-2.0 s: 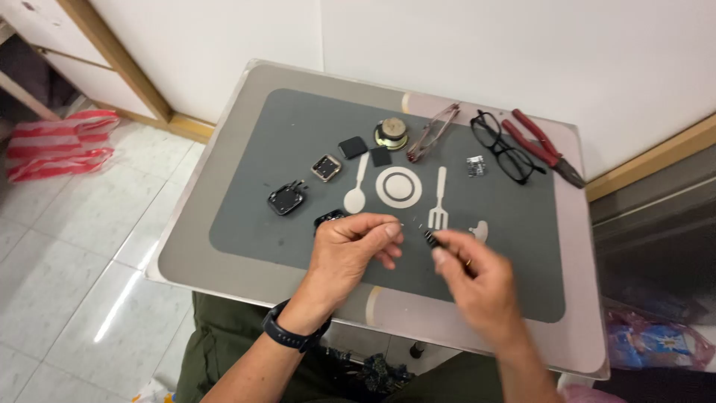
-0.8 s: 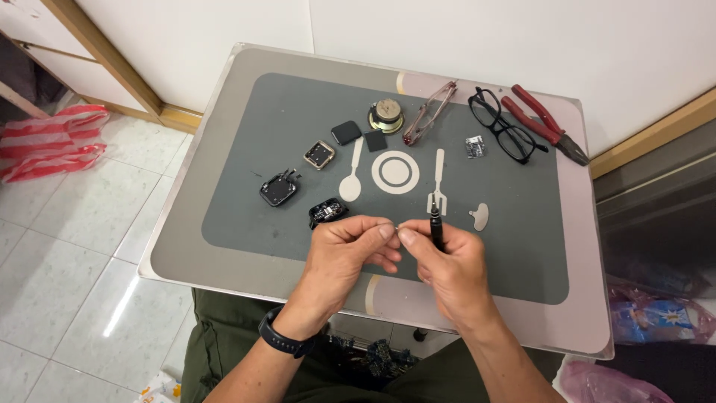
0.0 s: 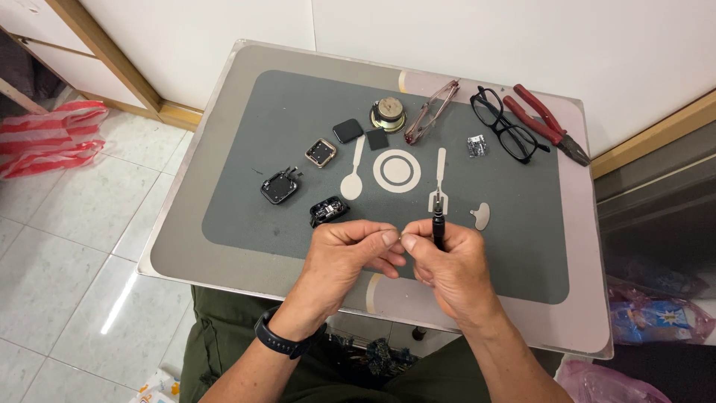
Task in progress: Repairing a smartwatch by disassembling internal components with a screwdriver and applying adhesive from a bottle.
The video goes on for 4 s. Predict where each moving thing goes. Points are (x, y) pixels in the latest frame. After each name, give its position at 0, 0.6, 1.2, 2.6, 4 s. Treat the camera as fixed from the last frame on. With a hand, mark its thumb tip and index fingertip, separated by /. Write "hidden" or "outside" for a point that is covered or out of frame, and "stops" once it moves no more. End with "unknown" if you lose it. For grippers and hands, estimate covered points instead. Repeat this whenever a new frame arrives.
black precision screwdriver: (439, 229) (444, 227) (453, 248) (477, 250) (396, 283)
black smartwatch body with exposed circuitry: (329, 210) (329, 210) (340, 221) (341, 257) (339, 257)
left hand: (395, 235)/(400, 235) (349, 232)/(354, 222) (333, 231)/(339, 197) (345, 274)/(350, 242) (354, 271)/(343, 240)
right hand: (404, 239)/(404, 235) (418, 228)/(417, 224) (450, 257)/(444, 236) (480, 246)/(476, 239) (395, 283)/(394, 279)

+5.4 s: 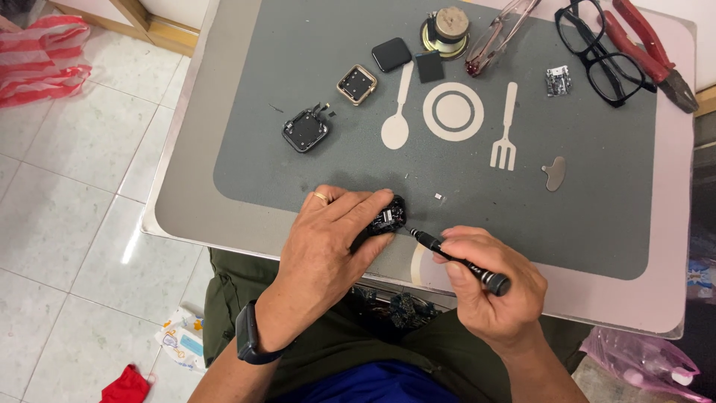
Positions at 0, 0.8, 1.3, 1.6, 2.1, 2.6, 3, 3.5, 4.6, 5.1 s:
black precision screwdriver: (453, 255) (451, 254) (506, 224) (502, 220) (502, 218) (504, 215) (505, 214) (503, 212) (510, 218) (479, 228)
tiny silver square component: (439, 196) (439, 196) (439, 196) (439, 196) (438, 199) (436, 199) (435, 198) (436, 198) (439, 202) (407, 209)
left hand: (389, 231)/(388, 195) (389, 231)/(390, 194) (390, 226)/(382, 190) (391, 227)/(383, 191) (391, 227)/(381, 190) (390, 230)/(382, 190) (388, 231)/(378, 187) (390, 231)/(378, 189) (393, 229)/(384, 186) (377, 222)/(384, 187)
right hand: (455, 265)/(449, 248) (454, 262)/(446, 249) (531, 224)/(515, 221) (522, 217)/(506, 217) (522, 215)/(508, 214) (527, 209)/(509, 214) (531, 206)/(510, 212) (529, 204)/(508, 210) (541, 214)/(522, 224) (505, 228)/(492, 224)

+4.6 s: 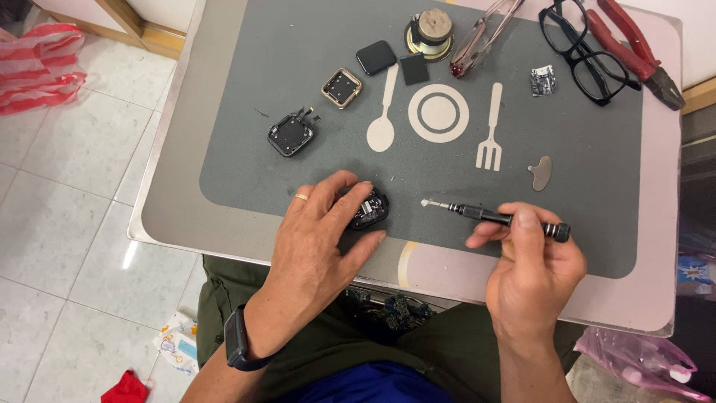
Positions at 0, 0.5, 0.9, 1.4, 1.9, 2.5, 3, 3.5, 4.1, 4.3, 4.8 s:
black precision screwdriver: (496, 217) (465, 228) (454, 235) (453, 240) (465, 247) (452, 250) (448, 253) (456, 258) (435, 265) (438, 266) (442, 259)
black smartwatch body with exposed circuitry: (367, 208) (364, 210) (361, 208) (364, 210) (353, 210) (360, 208) (360, 208) (360, 208) (359, 206) (356, 209) (355, 224)
tiny silver square component: (425, 203) (392, 210) (384, 210) (387, 216) (403, 228) (389, 232) (380, 236) (370, 241) (370, 241) (374, 241) (376, 233)
left hand: (380, 230)/(368, 188) (364, 224)/(368, 189) (368, 228)/(364, 192) (371, 226)/(363, 189) (368, 235)/(360, 208) (377, 231)/(388, 232) (377, 233)/(385, 241) (359, 232)/(345, 189) (356, 226)/(350, 184) (356, 228)/(347, 185) (355, 245)/(352, 199)
right hand: (526, 213)/(508, 223) (490, 228)/(478, 224) (471, 241)/(467, 236) (459, 253)/(469, 246) (467, 267)/(485, 255) (451, 269)/(466, 261) (446, 267)/(462, 268) (458, 262)/(463, 252) (430, 266)/(434, 263) (436, 268)/(441, 263) (440, 262)/(447, 254)

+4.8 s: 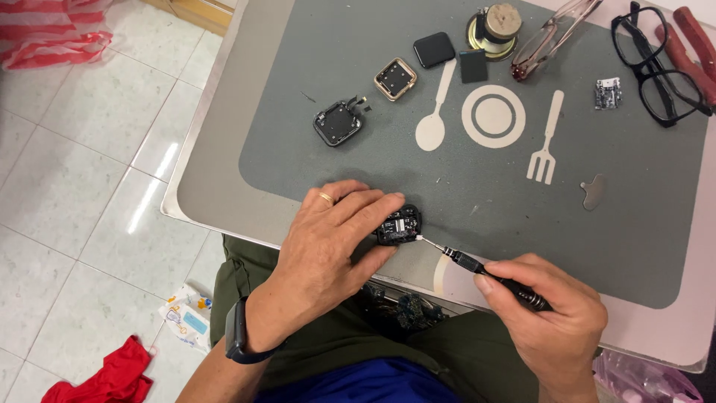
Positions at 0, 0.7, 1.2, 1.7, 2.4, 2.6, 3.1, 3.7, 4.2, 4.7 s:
black precision screwdriver: (482, 271) (472, 271) (467, 275) (457, 274) (450, 277) (450, 274) (484, 273) (513, 253) (522, 251) (513, 233)
left hand: (393, 246)/(399, 200) (398, 244)/(398, 205) (400, 246)/(399, 206) (399, 248)/(394, 206) (399, 242)/(405, 235) (390, 242)/(404, 231) (402, 243)/(405, 216) (398, 242)/(414, 210) stops
right hand: (480, 274)/(489, 266) (467, 271)/(474, 266) (468, 269)/(469, 271) (460, 265)/(457, 279) (447, 261)/(451, 276) (451, 259)/(446, 269) (493, 265)/(492, 277) (529, 260)/(528, 251) (550, 262)/(539, 251) (520, 239)/(518, 232)

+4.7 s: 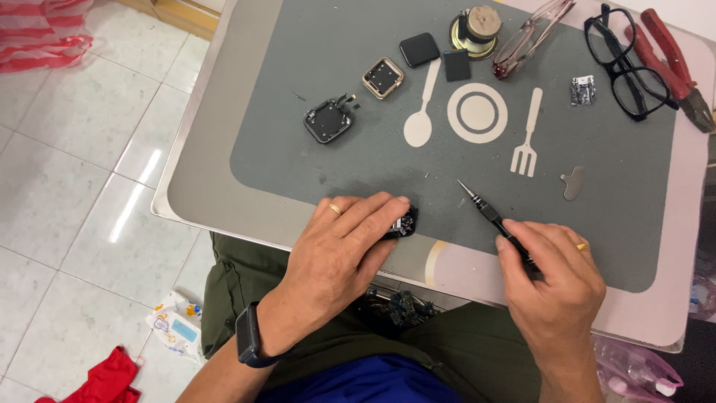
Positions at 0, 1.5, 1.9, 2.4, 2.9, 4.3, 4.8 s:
black precision screwdriver: (500, 225) (456, 247) (483, 216) stops
black smartwatch body with exposed circuitry: (395, 223) (395, 218) (403, 217) stops
flat metal pry tool: (573, 182) (573, 182) (573, 182) (575, 185) (556, 187) (438, 219) (436, 220)
left hand: (395, 237)/(402, 203) (396, 233)/(396, 201) (408, 236)/(398, 195) (412, 230)/(401, 190) stops
right hand: (507, 231)/(506, 224) (467, 253)/(466, 256) (486, 217)/(491, 214) (593, 173)/(597, 158) (555, 198)/(567, 191) (435, 220)/(435, 219) (435, 220)/(427, 217)

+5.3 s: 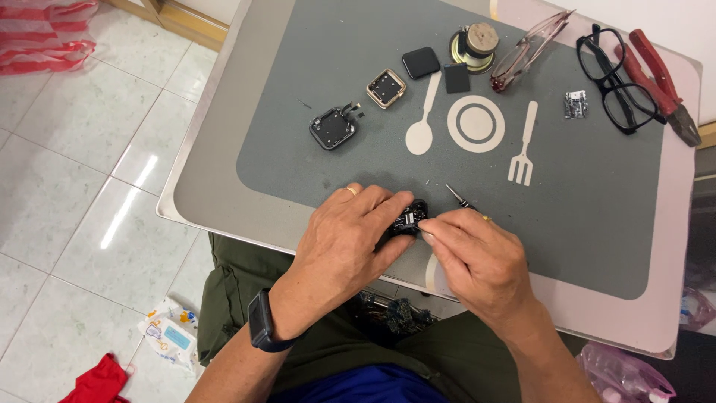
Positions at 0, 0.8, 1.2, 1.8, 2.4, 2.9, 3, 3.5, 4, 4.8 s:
black smartwatch body with exposed circuitry: (406, 218) (406, 218) (405, 218) (405, 206) (411, 204) (403, 204) (403, 209) (402, 219) (402, 223) (395, 220)
flat metal pry tool: (426, 229) (433, 232) (426, 231) (453, 218) (453, 215) (504, 199) (510, 197) stops
left hand: (410, 235)/(409, 198) (410, 237)/(408, 198) (411, 238)/(408, 197) (422, 239)/(422, 209) (427, 232)/(431, 235) (398, 215)/(406, 178) (396, 217)/(409, 181) (411, 241)/(400, 197) (407, 243)/(405, 200) (403, 236)/(396, 200)
right hand: (432, 229)/(424, 225) (438, 230)/(430, 227) (435, 231)/(426, 227) (459, 217)/(449, 231) (458, 218)/(446, 214) (501, 205)/(506, 183) (511, 196)/(511, 180) (461, 249)/(438, 222) (465, 251)/(443, 220) (435, 233)/(432, 219)

